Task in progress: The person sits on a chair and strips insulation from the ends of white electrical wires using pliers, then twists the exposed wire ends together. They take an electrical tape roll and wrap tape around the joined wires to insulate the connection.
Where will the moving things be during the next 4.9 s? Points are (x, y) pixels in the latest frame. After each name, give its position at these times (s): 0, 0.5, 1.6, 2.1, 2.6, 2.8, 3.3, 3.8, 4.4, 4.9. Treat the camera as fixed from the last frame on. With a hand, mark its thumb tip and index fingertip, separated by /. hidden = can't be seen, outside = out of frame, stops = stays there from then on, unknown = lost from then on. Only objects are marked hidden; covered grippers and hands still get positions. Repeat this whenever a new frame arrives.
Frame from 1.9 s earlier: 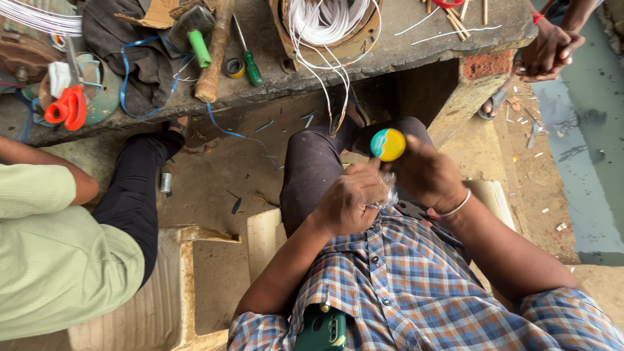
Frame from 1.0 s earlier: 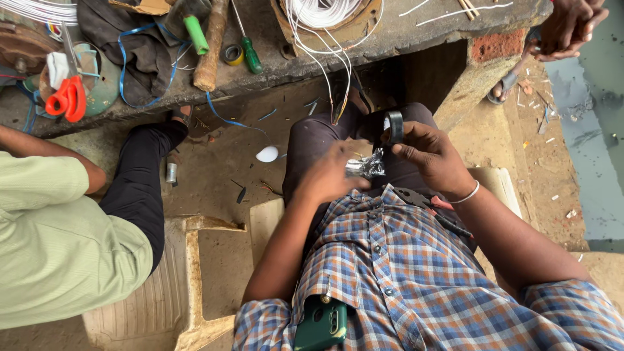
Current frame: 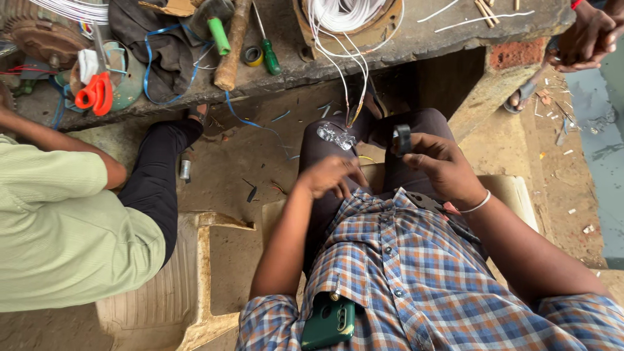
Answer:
black electrical tape roll: (401, 140) (395, 143) (377, 163) (376, 163) (382, 164) (383, 168) (378, 168) (385, 152) (384, 153) (400, 183)
left hand: (360, 160)/(365, 178) (324, 130)/(316, 110) (376, 156)/(377, 146) (358, 143)/(381, 164) (388, 163)/(392, 149) (384, 162)/(391, 150) (363, 151)/(377, 155) (393, 172)/(376, 162) (392, 178)/(381, 158) (390, 186)/(387, 179)
right hand: (408, 159)/(398, 146) (400, 160)/(391, 149) (390, 183)/(376, 171) (390, 181)/(379, 166) (389, 176)/(381, 173) (386, 174)/(380, 176) (388, 185)/(374, 175) (399, 156)/(395, 137) (398, 165)/(389, 143) (409, 168)/(395, 187)

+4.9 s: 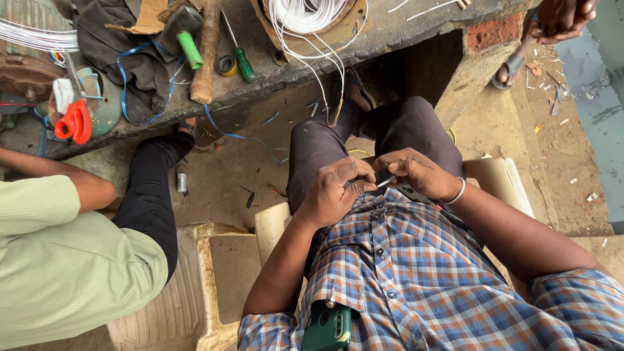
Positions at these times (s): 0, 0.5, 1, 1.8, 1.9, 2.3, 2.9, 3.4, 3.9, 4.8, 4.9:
black electrical tape roll: (386, 179) (383, 185) (385, 187) hidden hidden hidden (388, 185) (380, 163) (380, 151) stops
left hand: (376, 185)/(373, 177) (376, 188)/(377, 181) (376, 182)/(371, 181) (378, 186)/(380, 179) (377, 186)/(379, 178) (376, 182)/(372, 181) (378, 183)/(374, 179) (366, 164)/(364, 163) (360, 161)/(359, 153) stops
right hand: (394, 164)/(383, 183) (387, 172)/(393, 187) (386, 171)/(394, 184) (393, 170)/(395, 185) (390, 169)/(396, 185) (386, 173)/(395, 183) (388, 169)/(392, 181) (382, 165)/(390, 172) (370, 177)/(376, 157) stops

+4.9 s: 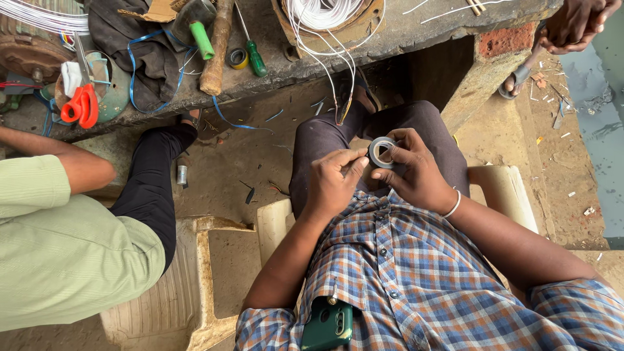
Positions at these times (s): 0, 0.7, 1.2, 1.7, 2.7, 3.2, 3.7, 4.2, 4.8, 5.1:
black electrical tape roll: (383, 152) (380, 155) (394, 108) (379, 96) (380, 85) (402, 69) (338, 111) (346, 111) (359, 114) (356, 114)
white lead wires with joined ends: (343, 94) (343, 94) (343, 94) (325, 109) (310, 96) (306, 103) (316, 109) (326, 103) (338, 97) (338, 97)
left hand: (363, 159)/(362, 151) (364, 157)/(358, 150) (366, 114)/(330, 75) (325, 128)/(326, 137) (313, 107)/(305, 99) (319, 116)/(319, 112) (328, 116)/(321, 91) (331, 108)/(336, 93) (340, 119)/(354, 98) (341, 115)/(349, 101)
right hand: (372, 178)/(382, 159) (368, 177)/(378, 160) (403, 97)/(382, 104) (409, 71)/(367, 94) (416, 64)/(363, 89) (432, 60)/(391, 72) (338, 124)/(337, 98) (347, 126)/(344, 97) (361, 125)/(349, 104) (361, 127)/(349, 105)

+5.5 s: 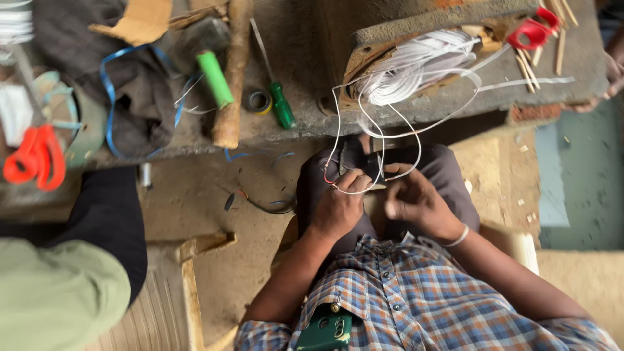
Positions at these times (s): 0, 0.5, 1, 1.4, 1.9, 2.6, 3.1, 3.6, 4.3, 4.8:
black electrical tape roll: (375, 175) (377, 195) (376, 185) (376, 174) (377, 180) (379, 191) (386, 206) (391, 198) (389, 201) (385, 196)
red-handled pliers: hidden hidden (452, 252) (438, 220) (275, 62) (269, 57) stops
white lead wires with joined ends: (369, 187) (365, 187) (368, 175) (372, 160) (379, 132) (366, 180) (367, 190) (374, 184) (374, 186) (370, 180)
left hand: (366, 188)/(369, 180) (367, 192)/(367, 190) (357, 186)/(367, 181) (366, 180)/(367, 172) (359, 172)/(363, 170) (371, 189)/(370, 187) (371, 200)/(372, 191) (380, 198)/(379, 196) (379, 200)/(377, 197) (377, 195)/(374, 188)
right hand: (388, 211)/(385, 168) (379, 214)/(377, 180) (457, 265)/(472, 252) (438, 257)/(397, 223) (238, 103)/(265, 48) (377, 217)/(375, 178) (393, 230)/(382, 187) (388, 217)/(386, 191) (388, 217)/(387, 191) (382, 203)/(379, 179)

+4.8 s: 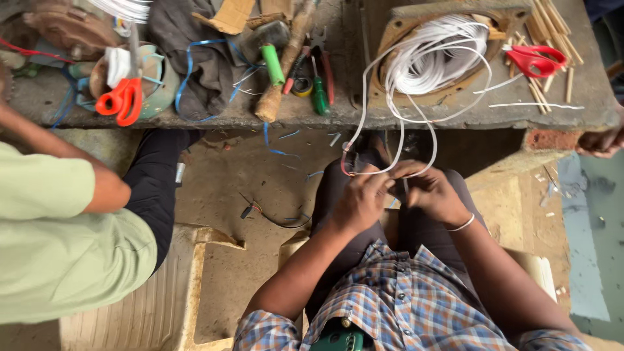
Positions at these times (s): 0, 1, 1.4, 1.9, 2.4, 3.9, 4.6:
black electrical tape roll: (400, 188) (406, 191) (408, 195) (403, 190) (412, 193) stops
left hand: (392, 183)/(390, 177) (396, 189)/(394, 185) stops
right hand: (396, 194)/(395, 172) (404, 205)/(403, 182) (400, 205)/(398, 177) (413, 210)/(405, 174) (401, 211)/(404, 186) (408, 212)/(405, 186) (404, 208)/(405, 184)

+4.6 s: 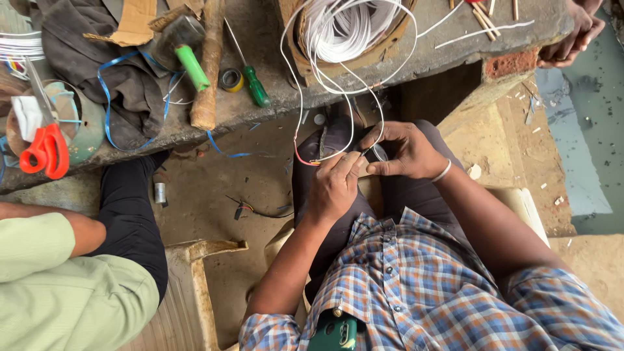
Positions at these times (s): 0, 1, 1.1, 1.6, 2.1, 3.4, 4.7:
black electrical tape roll: (376, 154) (362, 147) (369, 140) (382, 154) (378, 156) (369, 139) (382, 150)
right hand: (372, 173)/(367, 147) (375, 158)/(362, 132) (366, 147)/(359, 133) (378, 171)/(368, 149) (375, 175)/(366, 151) (368, 146)/(361, 122) (386, 161)/(369, 146)

